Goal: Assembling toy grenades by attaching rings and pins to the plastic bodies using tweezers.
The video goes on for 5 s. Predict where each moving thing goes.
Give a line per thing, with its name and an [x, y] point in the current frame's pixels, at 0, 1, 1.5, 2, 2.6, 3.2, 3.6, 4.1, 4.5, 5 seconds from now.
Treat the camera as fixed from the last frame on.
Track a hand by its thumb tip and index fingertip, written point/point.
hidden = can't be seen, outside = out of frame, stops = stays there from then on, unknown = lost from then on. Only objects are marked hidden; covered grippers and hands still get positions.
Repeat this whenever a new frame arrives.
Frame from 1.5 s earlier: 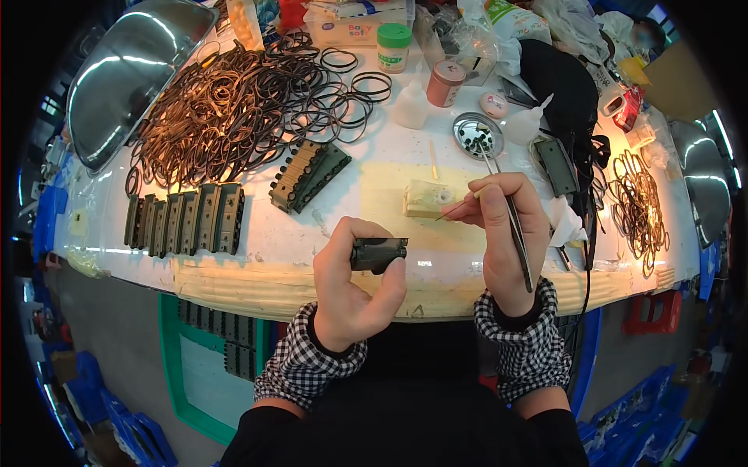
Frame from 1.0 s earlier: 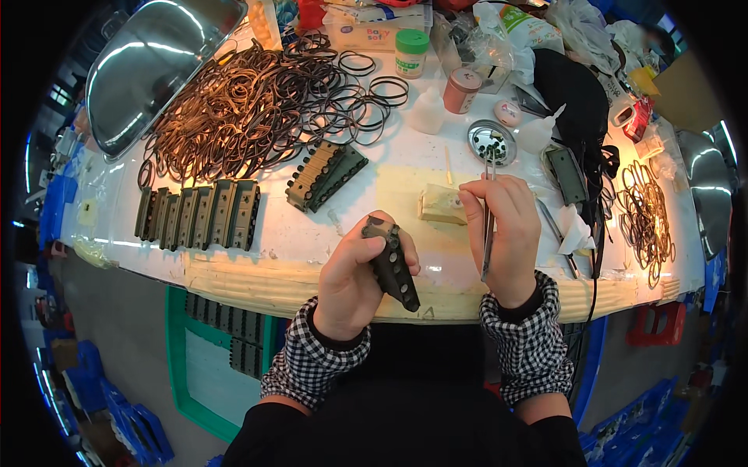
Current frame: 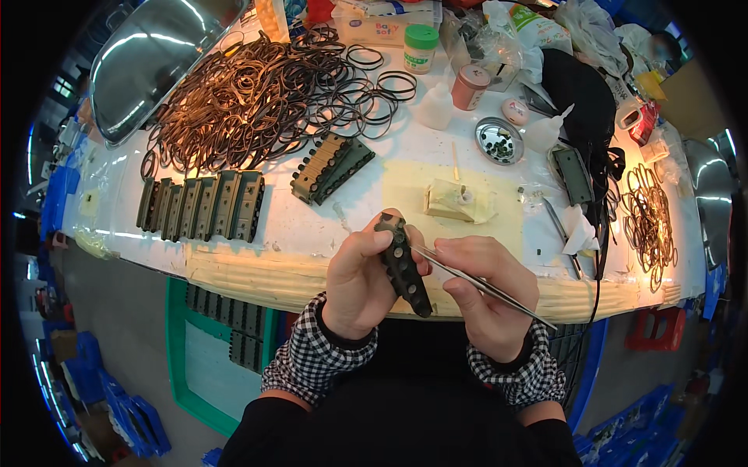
dark green toy hull: [403, 266] [402, 247] [404, 251] [396, 242] [415, 251] [417, 260] [414, 257] [414, 257] [413, 257] [397, 254]
metal tweezers: [485, 287] [495, 242] [493, 244] [514, 250] [490, 243] [483, 244] [481, 241] [480, 243] [482, 242] [504, 240]
left hand: [379, 232]/[399, 230] [400, 232]/[415, 205] [404, 233]/[419, 209] [412, 244]/[406, 204] [433, 267]/[424, 224] [431, 277]/[427, 234] [428, 274]/[423, 231] [427, 275]/[422, 228] [427, 271]/[422, 225] [406, 267]/[413, 212]
right hand: [438, 280]/[444, 248] [492, 233]/[458, 229] [491, 235]/[454, 235] [504, 235]/[476, 228] [446, 244]/[455, 224] [443, 258]/[449, 231] [439, 255]/[445, 229] [439, 255]/[445, 229] [444, 250]/[450, 225] [474, 236]/[471, 220]

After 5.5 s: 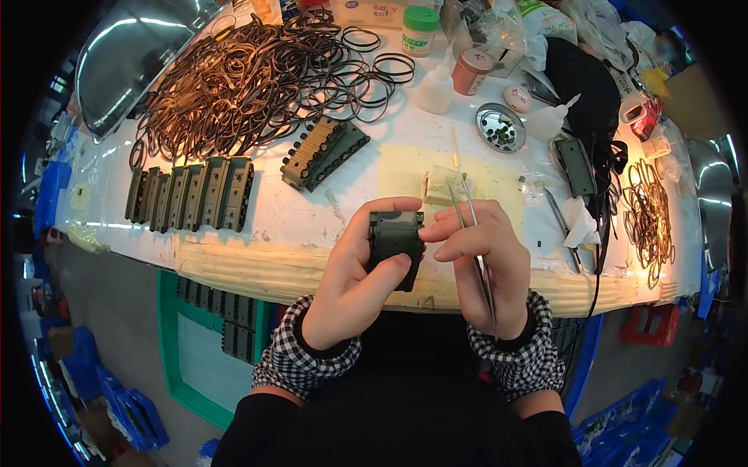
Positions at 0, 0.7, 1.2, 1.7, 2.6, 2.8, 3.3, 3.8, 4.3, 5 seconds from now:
dark green toy hull: [396, 246] [409, 263] [408, 266] [399, 258] [408, 270] [407, 270] [403, 264] [404, 269] [407, 289] [410, 293]
metal tweezers: [477, 253] [478, 255] [487, 246] [493, 201] [499, 228] [499, 228] [500, 196] [494, 241] [498, 243] [489, 243]
thin glue applicator needle: [463, 177] [463, 177] [463, 177] [459, 196] [449, 234] [449, 235] [469, 180] [466, 175] stops
left hand: [400, 263]/[413, 204] [446, 304]/[398, 186] [446, 305]/[406, 192] [438, 291]/[405, 197] [442, 309]/[427, 211] [442, 309]/[425, 213] [440, 301]/[413, 209] [440, 309]/[417, 209] [438, 329]/[438, 230] [438, 324]/[441, 236]
right hand: [459, 249]/[445, 250] [456, 250]/[449, 251] [456, 243]/[452, 232] [469, 186]/[475, 175] [458, 217]/[458, 217] [459, 217]/[458, 217] [474, 173]/[486, 169] [444, 241]/[463, 226] [443, 257]/[463, 244] [444, 263]/[460, 252]

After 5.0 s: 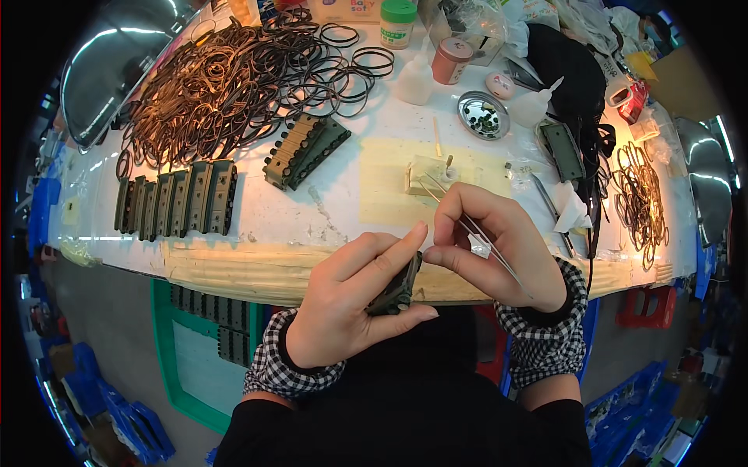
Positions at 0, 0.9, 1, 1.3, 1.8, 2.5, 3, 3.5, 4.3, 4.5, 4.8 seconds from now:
dark green toy hull: [397, 286] [391, 278] [390, 276] [384, 252] [380, 251] [327, 214] [329, 219] [332, 220] [309, 220] [310, 220] [277, 227]
metal tweezers: [476, 230] [468, 225] [468, 223] [500, 216] [491, 225] [477, 214] [243, 101] hidden hidden hidden [258, 42]
left hand: [429, 316]/[426, 225] [423, 311]/[418, 217] [423, 306]/[414, 212] [376, 236]/[398, 197] [363, 222]/[393, 194] [304, 188]/[323, 168] [310, 194]/[328, 173] [315, 196]/[333, 180] [283, 204]/[296, 184] [282, 203]/[296, 182] [240, 216]/[257, 173]
right hand: [431, 254]/[446, 242] [425, 247]/[439, 235] [423, 246]/[441, 234] [448, 225]/[460, 215] [447, 232]/[454, 223] [390, 155]/[386, 109] [255, 78]/[241, 73] [239, 84]/[235, 79] [226, 104]/[224, 100] [233, 95]/[232, 93] [225, 100]/[224, 95]

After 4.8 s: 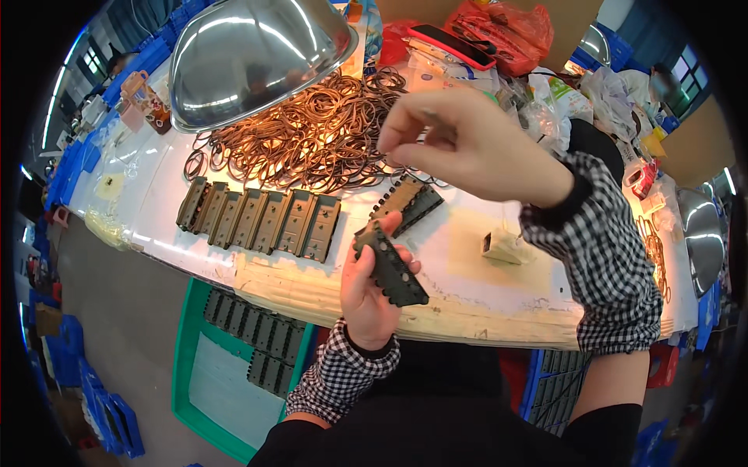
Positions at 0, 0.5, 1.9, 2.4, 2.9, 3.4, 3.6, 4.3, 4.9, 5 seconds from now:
dark green toy hull: [390, 265] [409, 303] [414, 312] [419, 316] [455, 324] [452, 320] [452, 320] [426, 280] stops
metal tweezers: [439, 124] [550, 230] [533, 256] [533, 259] [536, 266] [540, 265] [541, 265] [544, 266] [524, 269] [524, 270]
black rubber track loop: hidden [468, 253] [469, 277] [470, 280] [485, 266] [494, 259] [490, 262] [500, 252] [466, 264] [464, 263]
left hand: [360, 249]/[377, 217] [378, 277]/[426, 253] [383, 283]/[436, 242] [386, 296]/[440, 259] [454, 331]/[483, 297] [454, 324]/[478, 289] [455, 324]/[477, 289] [392, 246]/[433, 233] [397, 250]/[447, 230] [386, 246]/[442, 227]
right hand: [404, 156]/[397, 150] [506, 238]/[486, 224] [494, 249]/[471, 266] [493, 247]/[474, 251] [493, 261]/[479, 269] [505, 254]/[488, 262] [511, 249]/[486, 256] [506, 256]/[495, 251] [481, 280]/[471, 274] [480, 285]/[472, 277]

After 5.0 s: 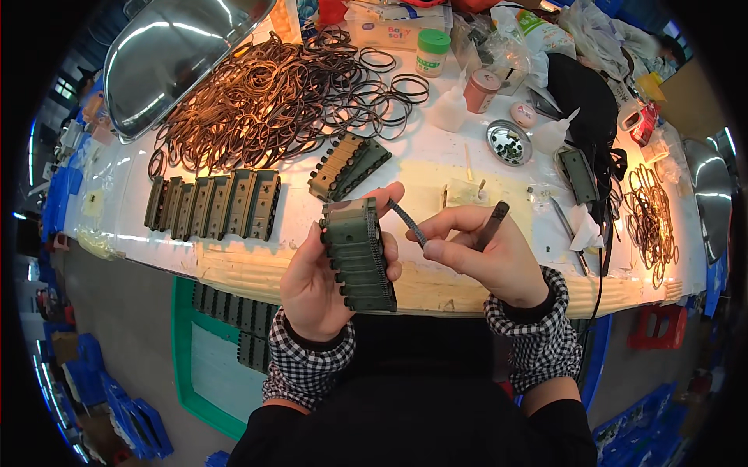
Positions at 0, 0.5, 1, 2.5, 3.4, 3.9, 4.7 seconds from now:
dark green toy hull: [359, 256] [364, 253] [386, 250] [384, 235] [402, 258] [400, 272] [410, 263]
metal tweezers: [489, 230] [494, 225] [483, 235] hidden [478, 256] [461, 277] [484, 287]
black rubber track loop: [409, 225] [415, 221] [403, 215] [413, 211] [429, 246] [427, 265] [433, 275]
left hand: [306, 217]/[373, 186] [314, 221]/[378, 191] [368, 230]/[396, 212] [401, 250]/[359, 193] [389, 248]/[415, 213] [402, 250]/[418, 220] [417, 266]/[427, 233]
right hand: [430, 251]/[423, 242] [439, 229]/[430, 230] [419, 235]/[420, 228] [418, 238]/[422, 234] [429, 228]/[423, 203] [429, 244]/[425, 226] [439, 256]/[436, 240]

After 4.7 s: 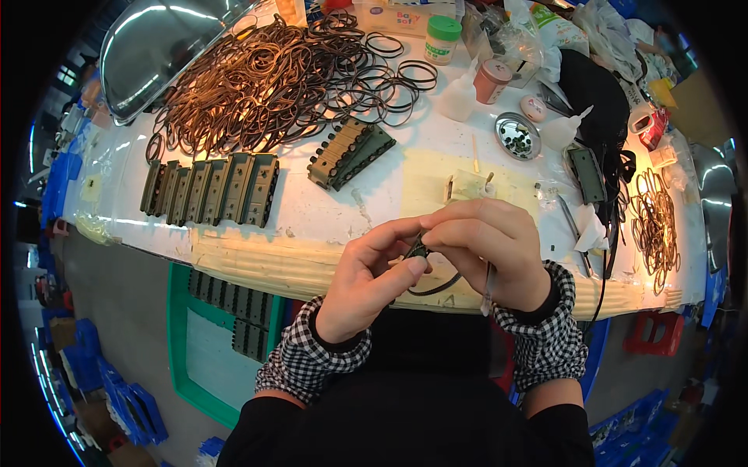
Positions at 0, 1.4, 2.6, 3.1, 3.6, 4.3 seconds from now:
dark green toy hull: [411, 257] [412, 260] [401, 249] [400, 252] [404, 256] [403, 275]
metal tweezers: [489, 286] [489, 269] [447, 268] [488, 238] [491, 256] [481, 275]
black rubber track loop: [435, 271] [440, 262] [426, 206] [432, 229] [426, 230] [430, 274]
left hand: [418, 261]/[430, 226] [416, 245]/[420, 202] [391, 217]/[399, 184] [396, 236]/[391, 185] [404, 240]/[398, 190] [399, 242]/[429, 212]
right hand: [442, 251]/[440, 234] [441, 228]/[441, 213] [420, 242]/[431, 231] [421, 249]/[419, 238] [426, 254]/[426, 244] [432, 250]/[424, 228]

